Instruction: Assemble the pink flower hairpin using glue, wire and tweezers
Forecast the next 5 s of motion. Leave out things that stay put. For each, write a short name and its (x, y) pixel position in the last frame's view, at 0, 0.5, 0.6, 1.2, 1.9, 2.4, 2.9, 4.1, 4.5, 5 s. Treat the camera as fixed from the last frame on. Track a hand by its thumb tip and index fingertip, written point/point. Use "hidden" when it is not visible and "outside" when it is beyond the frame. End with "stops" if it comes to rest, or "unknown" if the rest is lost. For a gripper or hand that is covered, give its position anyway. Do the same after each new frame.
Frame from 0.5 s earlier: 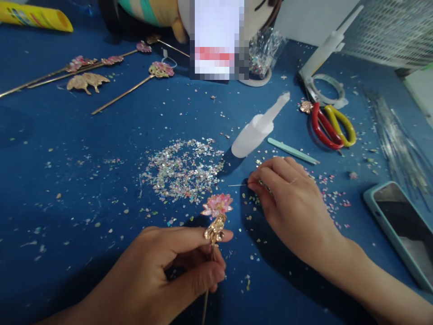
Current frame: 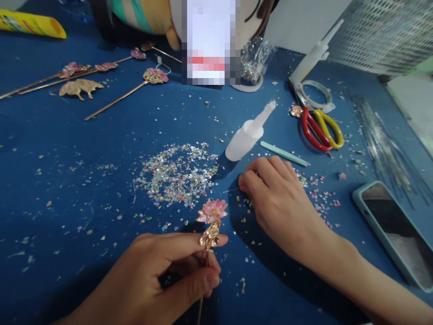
gold hairpin with pink lotus flower: (210, 237) (207, 232) (207, 231) (203, 223) (206, 228) (206, 229) (206, 229) (196, 227) (231, 259) (223, 228)
short thin metal wire: (234, 190) (240, 186) (241, 182) (226, 216) (226, 224) (226, 224) (225, 224) hidden hidden hidden
left hand: (219, 276)/(220, 282) (217, 265)/(211, 284) (219, 259)/(211, 283) (219, 258)/(221, 243) (218, 259)/(228, 262) (217, 265)/(231, 262) (217, 265)/(217, 283) (219, 267)/(222, 253) (249, 299)/(257, 302) (258, 263)/(251, 263)
right hand: (251, 178)/(242, 191) (263, 182)/(246, 196) (269, 183)/(251, 199) (241, 208)/(222, 215) (243, 217)/(231, 228) (246, 220)/(234, 230) (245, 221)/(234, 231) (234, 259)/(223, 280) (224, 280)/(217, 294) (233, 278)/(223, 294)

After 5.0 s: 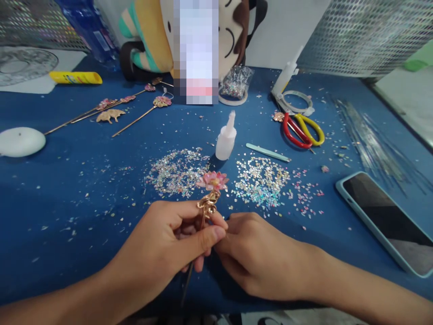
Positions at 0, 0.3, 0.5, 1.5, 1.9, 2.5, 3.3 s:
gold hairpin with pink lotus flower: (208, 205) (222, 224) (212, 206) (223, 211) (194, 190) (193, 193) (190, 194)
short thin metal wire: hidden hidden hidden hidden hidden (256, 215) (247, 210)
left hand: (232, 227)/(231, 233) (233, 230)/(231, 240) (227, 225)/(223, 245) (230, 224)/(228, 241) (218, 214)/(215, 208) (216, 217)/(211, 218) (210, 216)/(202, 219)
right hand: (220, 251)/(212, 265) (219, 251)/(224, 270) (221, 250)/(217, 263) (223, 251)/(214, 261) (248, 239)/(235, 253) (269, 205)/(272, 227) (260, 204)/(246, 209)

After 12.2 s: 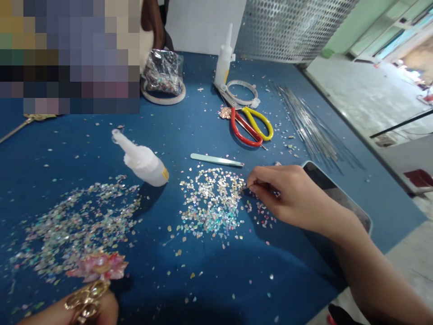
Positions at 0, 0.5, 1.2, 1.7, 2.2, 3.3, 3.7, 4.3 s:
gold hairpin with pink lotus flower: hidden hidden (70, 289) (65, 291) (69, 288) (101, 287) (102, 287) (96, 291)
short thin metal wire: (245, 188) (243, 193) (133, 300) (135, 300) (136, 302) (135, 312) (136, 309) (145, 300)
right hand: (255, 186)/(255, 198) (255, 190)/(251, 206) (129, 317)/(144, 313) (138, 306)/(143, 318) (142, 302)/(143, 318) (153, 299)/outside (152, 297)/outside (158, 282)/(158, 312)

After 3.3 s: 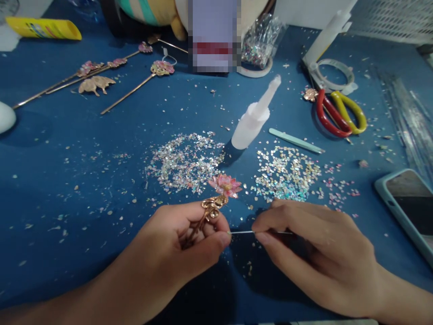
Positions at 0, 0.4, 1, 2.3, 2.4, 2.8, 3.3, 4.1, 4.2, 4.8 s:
short thin metal wire: (245, 232) (244, 230) (245, 229) (253, 273) (249, 284) (243, 286) (249, 283) (244, 279) (243, 276) (243, 239)
left hand: (233, 238)/(219, 253) (235, 231)/(225, 247) (233, 233)/(225, 248) (225, 228)/(214, 252) (224, 227)/(214, 250) (229, 232)/(219, 247) (233, 240)/(218, 247) (229, 225)/(217, 259) (229, 226)/(216, 259) (224, 221)/(210, 257)
right hand: (259, 229)/(257, 249) (258, 228)/(254, 247) (258, 220)/(255, 241) (267, 252)/(264, 275) (262, 261)/(256, 288) (260, 267)/(246, 283) (267, 258)/(263, 286) (262, 255)/(253, 280) (259, 256)/(251, 277) (262, 244)/(247, 266)

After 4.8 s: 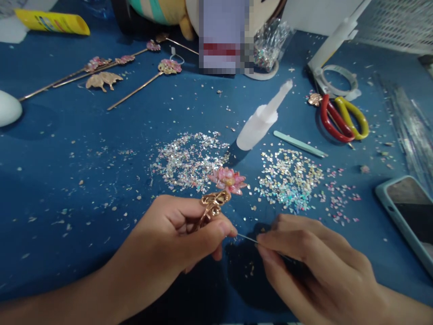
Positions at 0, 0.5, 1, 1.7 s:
left hand: (230, 220)/(215, 256) (236, 212)/(229, 233) (225, 220)/(221, 256) (229, 217)/(224, 252)
right hand: (266, 244)/(253, 264) (267, 238)/(266, 269) (265, 238)/(267, 271) (238, 245)/(260, 260)

